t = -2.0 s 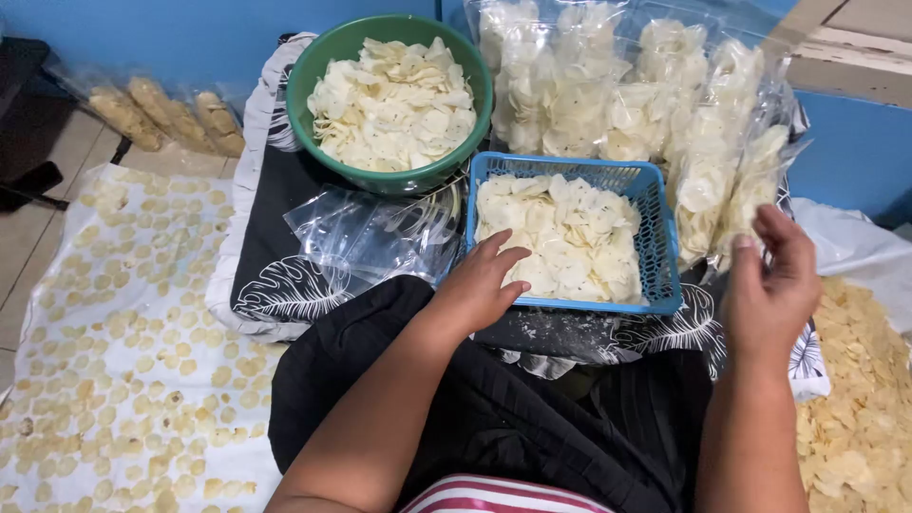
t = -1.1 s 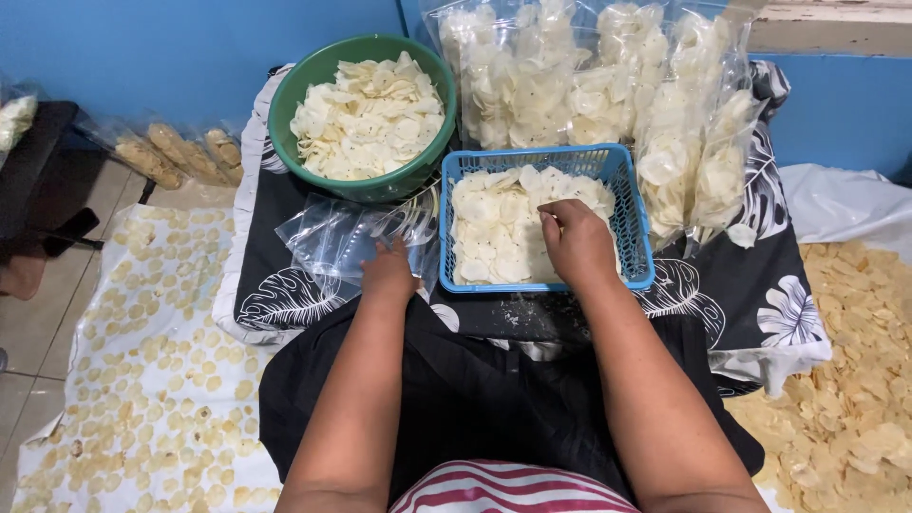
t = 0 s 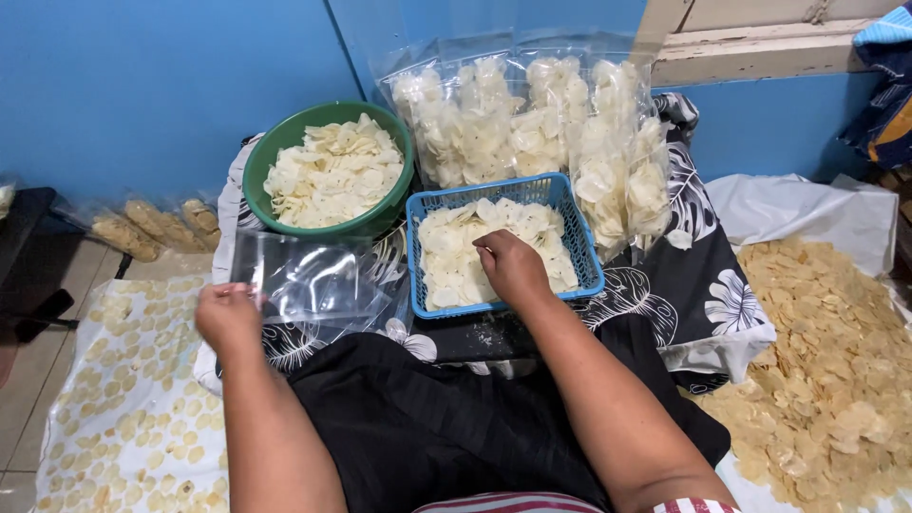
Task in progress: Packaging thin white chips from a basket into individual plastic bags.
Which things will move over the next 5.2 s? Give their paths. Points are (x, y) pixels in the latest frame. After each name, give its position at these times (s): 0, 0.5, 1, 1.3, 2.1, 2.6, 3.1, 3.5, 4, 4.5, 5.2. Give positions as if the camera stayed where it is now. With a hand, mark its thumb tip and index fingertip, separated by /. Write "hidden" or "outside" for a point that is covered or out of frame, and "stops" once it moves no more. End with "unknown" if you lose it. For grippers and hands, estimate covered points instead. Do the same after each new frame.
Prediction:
clear plastic bag: (306, 278) (338, 218) (427, 211) (445, 209) (448, 220) (443, 220) (441, 218) (441, 218) (442, 218) (438, 227) (449, 230)
left hand: (244, 290)/(243, 293) (272, 244)/(270, 229) (339, 236)/(342, 218) (350, 233)/(369, 221) (464, 266)/(441, 225) (451, 265)/(441, 232) (452, 265)/(441, 230) (450, 264)/(440, 230) (450, 267)/(441, 231) (421, 247)/(425, 227) (403, 247)/(395, 250)
right hand: (482, 252)/(478, 247) (456, 238)/(457, 217) (501, 200)/(468, 196) (511, 207)/(499, 207) (462, 242)/(455, 218) (458, 247)/(453, 227) (456, 250)/(452, 226) (457, 250)/(453, 227) (456, 248)/(453, 227) (455, 243)/(451, 219) (453, 246)/(448, 235)

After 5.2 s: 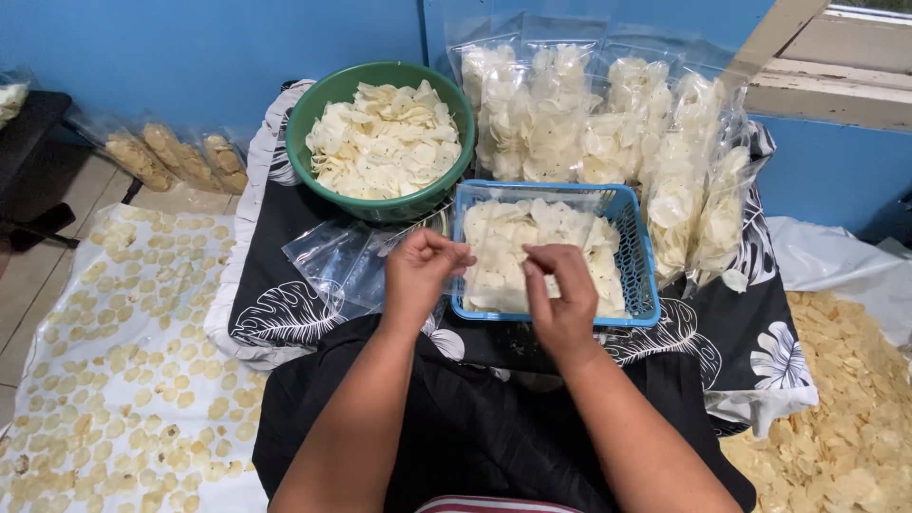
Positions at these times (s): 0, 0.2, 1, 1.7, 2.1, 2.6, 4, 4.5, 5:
clear plastic bag: (524, 242) (546, 247) (548, 255) (551, 248) (493, 228) (520, 248) (501, 219) (493, 218) (481, 268)
left hand: (463, 247)/(452, 248) (506, 276)/(494, 275) (516, 293)/(507, 269) (510, 281)/(510, 241) (509, 280)/(513, 280) (478, 262)/(466, 261) (532, 284)/(543, 248) (556, 304)/(565, 275) (509, 266)/(496, 246)
right hand: (526, 260)/(522, 248) (509, 265)/(528, 233) (517, 268)/(518, 250) (522, 269)/(517, 262) (517, 272)/(525, 277) (538, 269)/(541, 263) (532, 270)/(521, 222) (542, 251)/(517, 219) (481, 308)/(468, 265)

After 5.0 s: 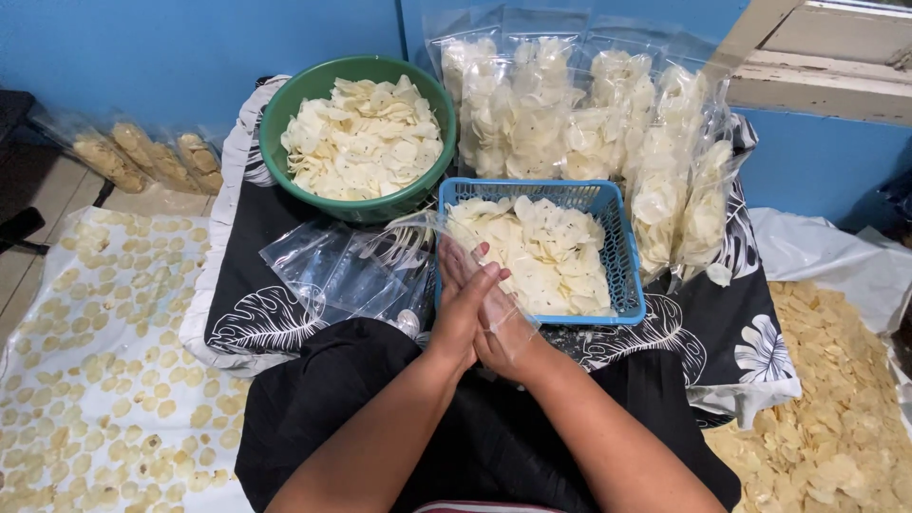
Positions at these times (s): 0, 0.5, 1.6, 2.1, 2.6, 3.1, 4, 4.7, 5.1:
clear plastic bag: (463, 271) (469, 286) (478, 288) (473, 288) (473, 263) (373, 234) (445, 296) (441, 326) (438, 248)
left hand: (492, 268)/(479, 247) (426, 231)/(423, 237) (468, 254)/(446, 218) (470, 250)/(465, 225) (498, 276)/(468, 231) (378, 221)/(380, 208) (437, 285)/(446, 228) (450, 387)/(451, 250) (473, 263)/(433, 193)
right hand: (464, 312)/(450, 268) (457, 313)/(441, 274) (452, 310)/(443, 248) (459, 300)/(457, 249) (463, 292)/(468, 239) (455, 320)/(426, 295) (564, 279)/(550, 288) (499, 309)/(511, 310) (533, 230)/(530, 193)

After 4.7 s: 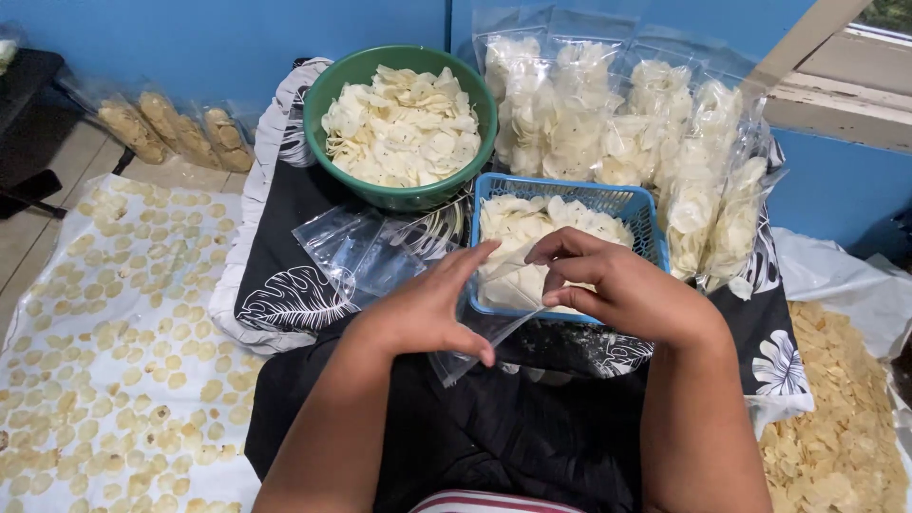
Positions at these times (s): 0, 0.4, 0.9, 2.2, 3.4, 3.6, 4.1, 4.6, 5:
clear plastic bag: (484, 313) (482, 238) (439, 210) (489, 239) (406, 209) (411, 211) (434, 212) (472, 223) (473, 222)
left hand: (489, 374)/(494, 241) (516, 255)/(483, 184) (461, 221)/(415, 157) (486, 266)/(487, 192) (431, 207)/(371, 154) (442, 211)/(380, 155) (451, 227)/(407, 160) (477, 249)/(457, 178) (478, 250)/(455, 180)
right hand: (547, 300)/(558, 302) (583, 227)/(584, 190) (590, 247)/(586, 227) (567, 228)/(555, 213) (592, 201)/(579, 193) (583, 210)/(572, 203) (543, 249)/(528, 220) (533, 248)/(529, 233) (526, 247)/(525, 242)

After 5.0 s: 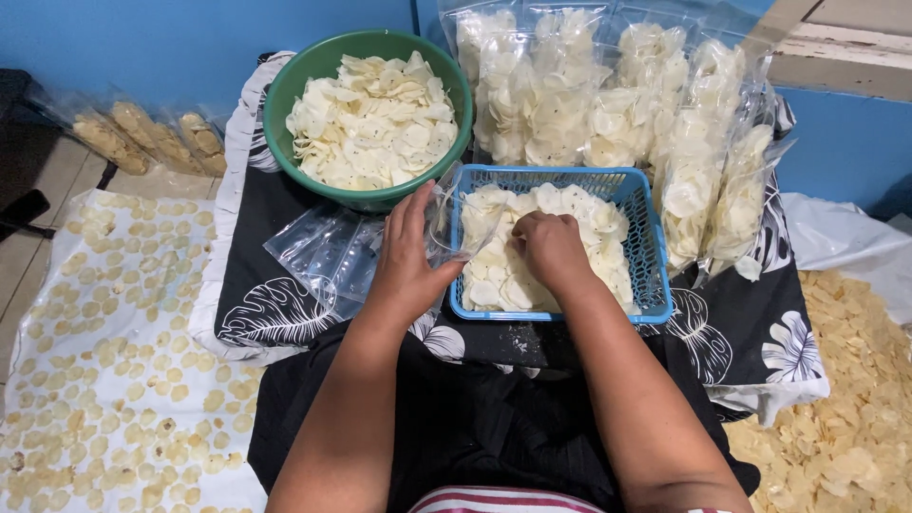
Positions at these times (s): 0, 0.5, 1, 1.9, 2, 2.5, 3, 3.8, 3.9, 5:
thin white chip: hidden hidden hidden hidden hidden (512, 233) (527, 185) hidden hidden hidden
left hand: (460, 257)/(430, 184) (467, 266)/(442, 187) (469, 265)/(443, 185) (456, 245)/(411, 171) (456, 246)/(412, 172) (455, 249)/(412, 175) (467, 260)/(435, 185) (457, 252)/(415, 178) (455, 250)/(414, 178) (467, 268)/(442, 191)
right hand: (518, 244)/(517, 238) (580, 178)/(567, 182) (557, 195)/(547, 179) (503, 259)/(508, 240) (500, 259)/(505, 245) (527, 232)/(523, 225) (550, 193)/(556, 188) (562, 252)/(548, 249) (563, 252)/(549, 246) (531, 208)/(524, 197)

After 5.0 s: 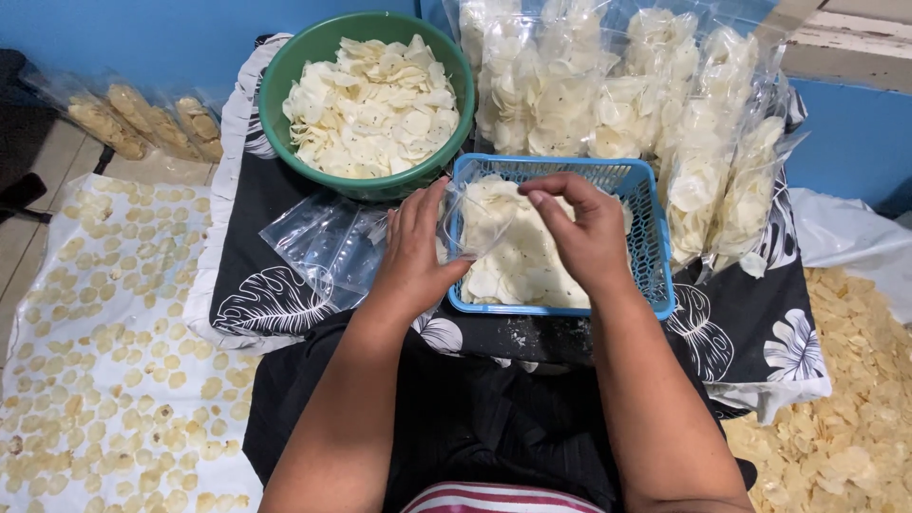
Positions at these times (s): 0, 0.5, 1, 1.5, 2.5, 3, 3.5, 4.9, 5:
clear plastic bag: (463, 228) (447, 221) (433, 215) (433, 215) (466, 220) (450, 220) (362, 252) (408, 213) (418, 213)
thin white chip: hidden hidden (561, 221) (559, 191) (549, 183) hidden hidden hidden hidden
left hand: (466, 259)/(442, 180) (461, 246)/(425, 171) (453, 241)/(409, 165) (451, 241)/(407, 165) (478, 252)/(445, 174) (466, 242)/(423, 164) (335, 250)/(318, 140) (437, 232)/(374, 153) (442, 237)/(384, 156)
right hand: (534, 199)/(526, 188) (591, 247)/(591, 221) (581, 224)/(579, 218) (574, 197)/(579, 194) (555, 193)/(549, 188) (567, 247)/(572, 222) (523, 222)/(522, 207) (540, 245)/(530, 233) (542, 244)/(533, 241)

